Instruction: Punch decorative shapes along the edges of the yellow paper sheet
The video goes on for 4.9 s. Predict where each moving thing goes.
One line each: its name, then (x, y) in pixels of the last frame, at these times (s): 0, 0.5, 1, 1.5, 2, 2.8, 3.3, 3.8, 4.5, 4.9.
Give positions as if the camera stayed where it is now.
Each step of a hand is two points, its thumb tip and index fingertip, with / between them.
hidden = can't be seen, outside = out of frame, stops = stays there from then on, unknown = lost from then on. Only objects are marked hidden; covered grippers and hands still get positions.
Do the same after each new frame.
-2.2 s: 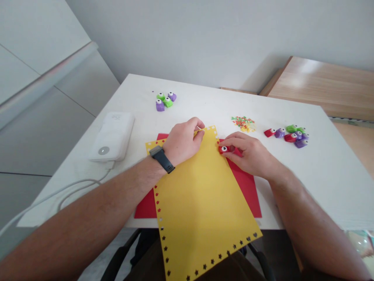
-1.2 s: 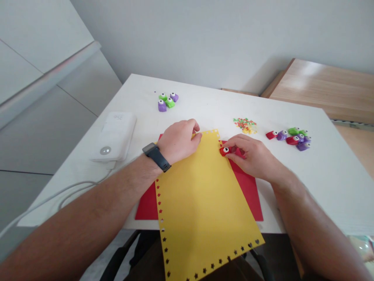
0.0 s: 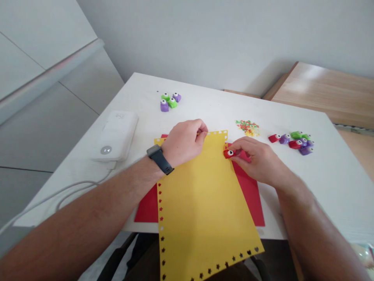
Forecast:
right hand: (237, 157)/(229, 155) (237, 156)/(229, 155) (237, 158)/(229, 155) (237, 158)/(230, 155) (237, 157)/(229, 154) (237, 158)/(229, 153) (238, 137)/(241, 134) (236, 141)/(246, 148) (230, 150)/(239, 158) (230, 150)/(238, 158)

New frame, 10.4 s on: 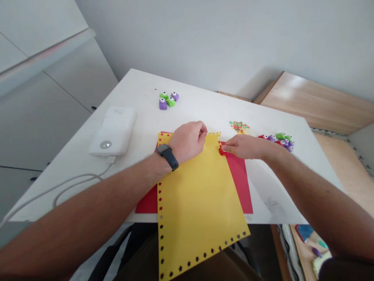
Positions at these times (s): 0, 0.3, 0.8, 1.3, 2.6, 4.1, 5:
red craft punch: (223, 151) (223, 151) (223, 151) (223, 151) hidden (223, 149) (233, 141)
left hand: (204, 133)/(205, 135) (206, 136)/(206, 134) (210, 141)/(213, 134) (206, 141)/(207, 134) (222, 152)/(229, 149) (211, 145)/(217, 138) (212, 149)/(216, 135)
right hand: (221, 149)/(228, 158) (221, 149)/(231, 157) (220, 149)/(233, 158) (220, 150)/(231, 158) (223, 150)/(229, 158) (225, 148)/(228, 148) (233, 144)/(232, 140)

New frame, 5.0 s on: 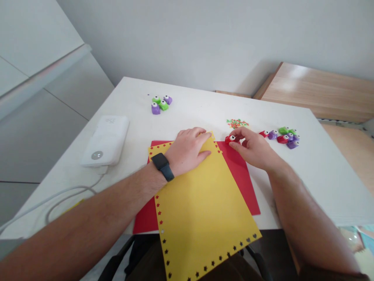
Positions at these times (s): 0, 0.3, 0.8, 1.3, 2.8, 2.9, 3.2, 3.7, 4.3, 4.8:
red craft punch: (230, 140) (231, 141) hidden hidden (231, 143) (229, 143) (223, 151) (222, 151) (247, 130) (262, 135)
left hand: (209, 151)/(212, 135) (203, 144)/(209, 131) (200, 140)/(206, 132) (201, 141)/(207, 134) (201, 139)/(203, 141) (201, 139)/(203, 141) stops
right hand: (231, 143)/(230, 139) (231, 146)/(230, 141) (225, 152)/(222, 148) (224, 152)/(223, 154) (232, 147)/(228, 143) (232, 148)/(226, 144) (226, 154)/(219, 149) (224, 154)/(217, 150) (245, 134)/(245, 129) (259, 136)/(264, 136)

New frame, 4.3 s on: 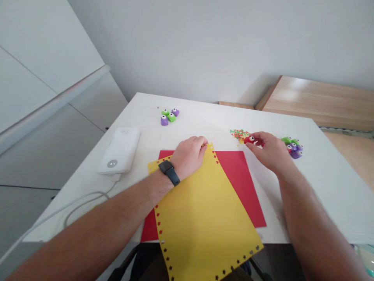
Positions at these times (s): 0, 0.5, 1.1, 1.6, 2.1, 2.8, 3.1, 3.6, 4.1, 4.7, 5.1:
red craft punch: (250, 140) (265, 145) (273, 142) (280, 139) (285, 139) (288, 150) stops
green craft punch: (171, 117) (171, 117) (171, 117) (171, 117) (171, 117) (171, 117) (171, 117) (174, 117) (221, 138) (225, 159) (224, 161)
right hand: (248, 144)/(248, 139) (262, 145)/(267, 145) (263, 138)/(276, 131) (278, 137)/(284, 135) (284, 138)/(289, 136) (232, 129)/(237, 119) (185, 123)/(183, 112) (177, 118)/(177, 115) (222, 139)/(225, 137) (225, 160)/(230, 158) (228, 165)/(221, 160)

